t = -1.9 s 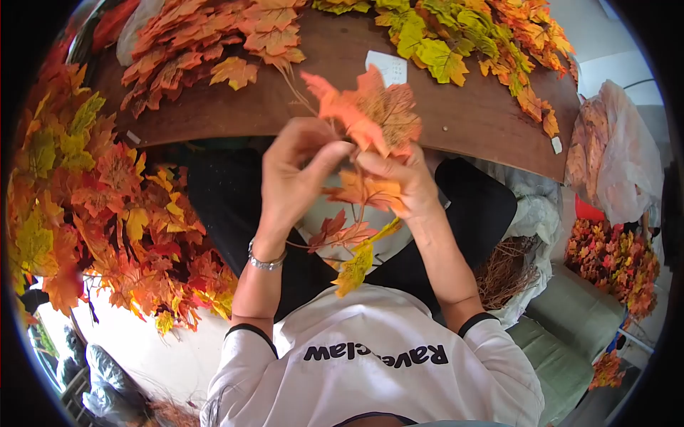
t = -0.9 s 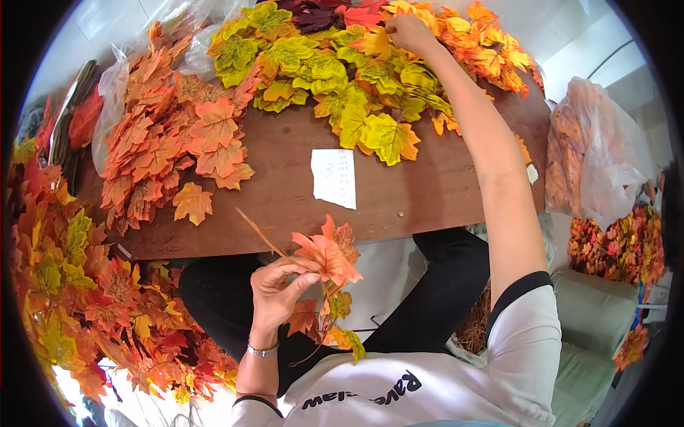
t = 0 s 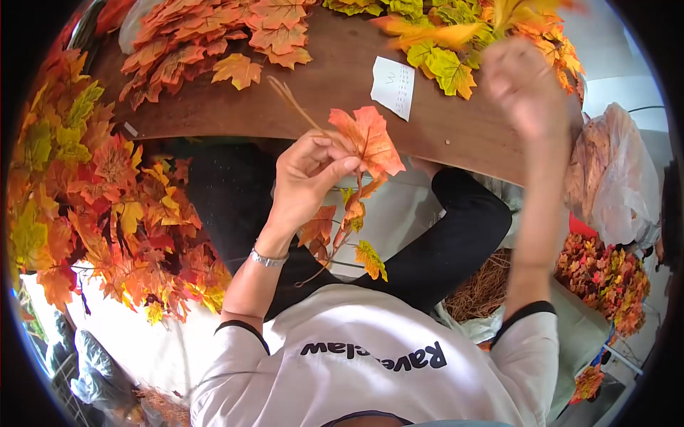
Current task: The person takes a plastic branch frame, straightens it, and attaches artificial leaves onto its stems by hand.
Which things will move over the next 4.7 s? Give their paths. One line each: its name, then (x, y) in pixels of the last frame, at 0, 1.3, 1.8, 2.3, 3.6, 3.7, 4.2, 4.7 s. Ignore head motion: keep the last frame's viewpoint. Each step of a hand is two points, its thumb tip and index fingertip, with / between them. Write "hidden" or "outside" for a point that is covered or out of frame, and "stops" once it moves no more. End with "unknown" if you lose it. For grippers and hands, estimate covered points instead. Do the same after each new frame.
plastic branch with autumn leaves: (353, 176) (336, 202) (307, 209) (302, 228) (328, 199) (331, 200) (329, 204) (325, 203)
yellow-orange leaf sprig: (476, 23) (350, 137) (281, 152) (283, 166) (322, 136) (320, 136) (303, 136) (301, 131)
small peach-orange leaf sprig: (236, 70) (236, 70) (236, 70) (236, 70) (407, 140) (395, 130) (356, 109) (365, 143)
left hand: (351, 163)/(347, 150) (339, 163)/(335, 149) (285, 192)/(283, 181) (320, 217)/(314, 206) (338, 159)/(328, 154) (341, 160)/(332, 156) (337, 163)/(324, 155) (327, 153)/(321, 148)
right hand: (504, 56)/(492, 54) (355, 168)/(354, 171) (331, 146)/(311, 148) (256, 72)/(253, 56) (379, 153)/(369, 137) (370, 144)/(365, 127) (357, 140)/(347, 143) (353, 152)/(342, 150)

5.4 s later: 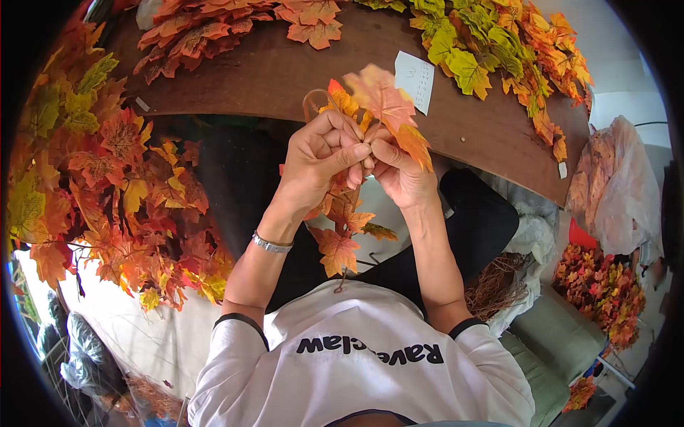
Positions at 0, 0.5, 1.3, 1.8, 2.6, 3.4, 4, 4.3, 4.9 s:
plastic branch with autumn leaves: (351, 187) (355, 183) (340, 171) (374, 185) (382, 182) (332, 140) (323, 132) (321, 137) (326, 140)
yellow-orange leaf sprig: (344, 101) (347, 101) (358, 114) (388, 148) (433, 169) (357, 124) (344, 125) (339, 129) (340, 130)
small peach-orange leaf sprig: (390, 110) (400, 111) (408, 158) (392, 228) (424, 237) (320, 162) (292, 166) (276, 178) (280, 186)
salmon maple leaf sprig: (313, 21) (313, 21) (313, 21) (313, 21) (313, 21) (313, 21) outside outside outside
left hand: (365, 143)/(357, 140) (366, 144)/(360, 134) (336, 117)/(347, 117) (313, 136)/(351, 113) (359, 173)/(358, 134) (324, 137)/(327, 122) (323, 138)/(330, 116) (320, 140)/(328, 119) (324, 144)/(332, 121)
right hand: (382, 144)/(373, 145) (386, 140)/(379, 133) (382, 165)/(379, 146) (379, 194)/(384, 178) (387, 208)/(394, 187) (355, 3)/(353, 9) outside outside outside

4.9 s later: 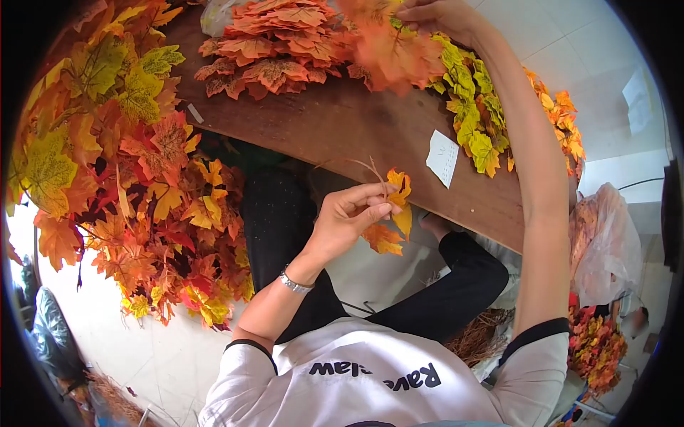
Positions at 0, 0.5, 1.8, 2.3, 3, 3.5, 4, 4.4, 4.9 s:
plastic branch with autumn leaves: (387, 203) (387, 209) (405, 236) (403, 234) (395, 218) (382, 198) (398, 193) (388, 193) (381, 198)
small peach-orange leaf sprig: (383, 238) (382, 237) (404, 261) (404, 260) (396, 251) (395, 234) hidden hidden hidden
salmon maple leaf sprig: (390, 48) (416, 60) (412, 161) (417, 172) (401, 163) (379, 164) (412, 194) (400, 189) (398, 179)
red and burgundy leaf sprig: (495, 56) (495, 56) (495, 56) (495, 56) (495, 56) (495, 56) (482, 45) (483, 43) (491, 59)
left hand: (387, 206)/(392, 188) (381, 200)/(381, 192) (407, 221)/(401, 214) (405, 220)/(399, 211) (391, 195)/(394, 186) (371, 186)/(368, 182) (385, 187)/(386, 185) (380, 186)/(377, 182) (378, 185)/(374, 184)
right hand: (404, 24)/(404, 27) (454, 64)/(443, 66) (430, 202)/(420, 200) (424, 211)/(420, 206) (415, 203)/(408, 193) (454, 123)/(445, 117) (486, 45)/(485, 43) (493, 41)/(491, 37) (490, 73)/(480, 66)

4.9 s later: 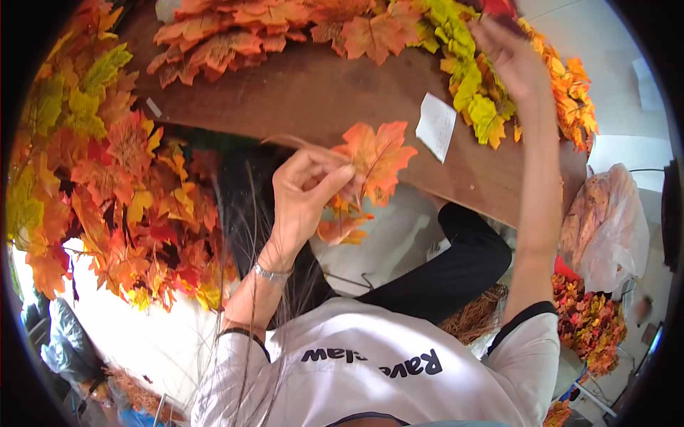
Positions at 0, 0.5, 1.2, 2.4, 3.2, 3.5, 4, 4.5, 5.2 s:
plastic branch with autumn leaves: (351, 187) (366, 208) (371, 220) (363, 227) (380, 216) (396, 246) (191, 360) (238, 331) (344, 273)
salmon maple leaf sprig: (376, 158) hidden hidden hidden (408, 207) (427, 214) (178, 380) (248, 363) (346, 307)
red and burgundy leaf sprig: (494, 11) (383, 150) (408, 177) (414, 197) (420, 234) (461, 303) hidden (246, 368) (402, 281)
yellow-green leaf sprig: hidden hidden hidden hidden hidden (518, 112) (503, 107) (504, 106) (435, 191)
left hand: (346, 170)/(342, 169) (369, 188)/(364, 184) (375, 195)/(370, 193) (374, 196)/(375, 183) (370, 203)/(371, 195) (383, 242)/(382, 238) outside (215, 334)/(213, 306) (362, 251)/(377, 226)
right hand: (492, 27)/(479, 18) (392, 163)/(379, 171) (396, 182)/(386, 181) (384, 203)/(383, 204) (399, 232)/(403, 225) (514, 123)/(510, 120) (510, 115)/(506, 114) (513, 119)/(508, 118) (428, 214)/(421, 205)

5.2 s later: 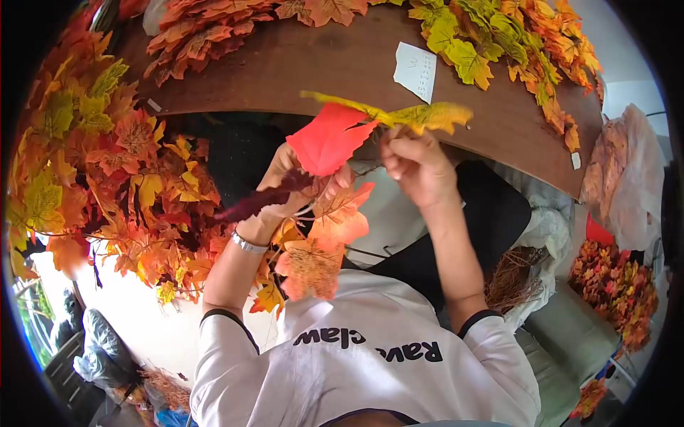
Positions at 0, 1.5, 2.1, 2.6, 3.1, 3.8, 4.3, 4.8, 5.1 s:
plastic branch with autumn leaves: (315, 208) (351, 206) (357, 206) (358, 204) (361, 207) (355, 226) (351, 231) (349, 230) (356, 218)
red and burgundy leaf sprig: (310, 158) (363, 184) (365, 186) (368, 185) (376, 194) (387, 196) (388, 196) (387, 197) (376, 197)
yellow-green leaf sprig: (401, 113) (409, 123) (402, 120) (403, 122) (401, 113) (407, 112) (408, 109) (408, 120) (425, 128)
left hand: (330, 183)/(344, 157) (362, 173)/(361, 163) (366, 172)/(365, 157) (369, 172)/(369, 155) (375, 176)/(362, 151) (370, 173)/(362, 147) (372, 174)/(365, 149) (369, 178)/(366, 152) (368, 185)/(371, 148)
right hand: (400, 140)/(393, 134) (392, 159)/(384, 143) (391, 166)/(383, 152) (392, 166)/(384, 149) (385, 162)/(379, 142) (388, 165)/(367, 144) (390, 166)/(369, 144) (387, 168)/(374, 143) (392, 175)/(383, 149)

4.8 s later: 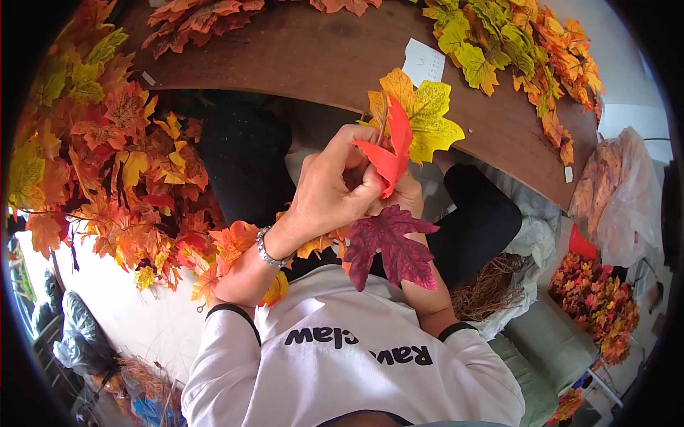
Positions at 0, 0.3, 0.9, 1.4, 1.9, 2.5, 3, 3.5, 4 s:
plastic branch with autumn leaves: (347, 224) (356, 212) (353, 217) (340, 217) (333, 222) (313, 181) (311, 170) (157, 246) (306, 211)
red and burgundy leaf sprig: (390, 192) (379, 191) (375, 202) (359, 205) (362, 207) (344, 185) (337, 179) (165, 299) (294, 257)
yellow-green leaf sprig: (419, 115) (434, 126) (432, 168) (423, 153) (407, 137) (340, 124) (333, 120) (159, 232) (305, 203)
left hand: (373, 170)/(372, 143) (372, 178)/(379, 139) (381, 188)/(388, 157) (366, 158)/(368, 127) (337, 125)/(341, 103) (320, 116)/(319, 109) (321, 118)/(318, 112) (135, 226)/(142, 213) (343, 179)/(344, 172)
right hand: (392, 163)/(379, 135) (395, 170)/(387, 143) (412, 188)/(409, 151) (390, 185)/(382, 150) (375, 180)/(355, 156) (398, 59)/(390, 63) outside outside outside

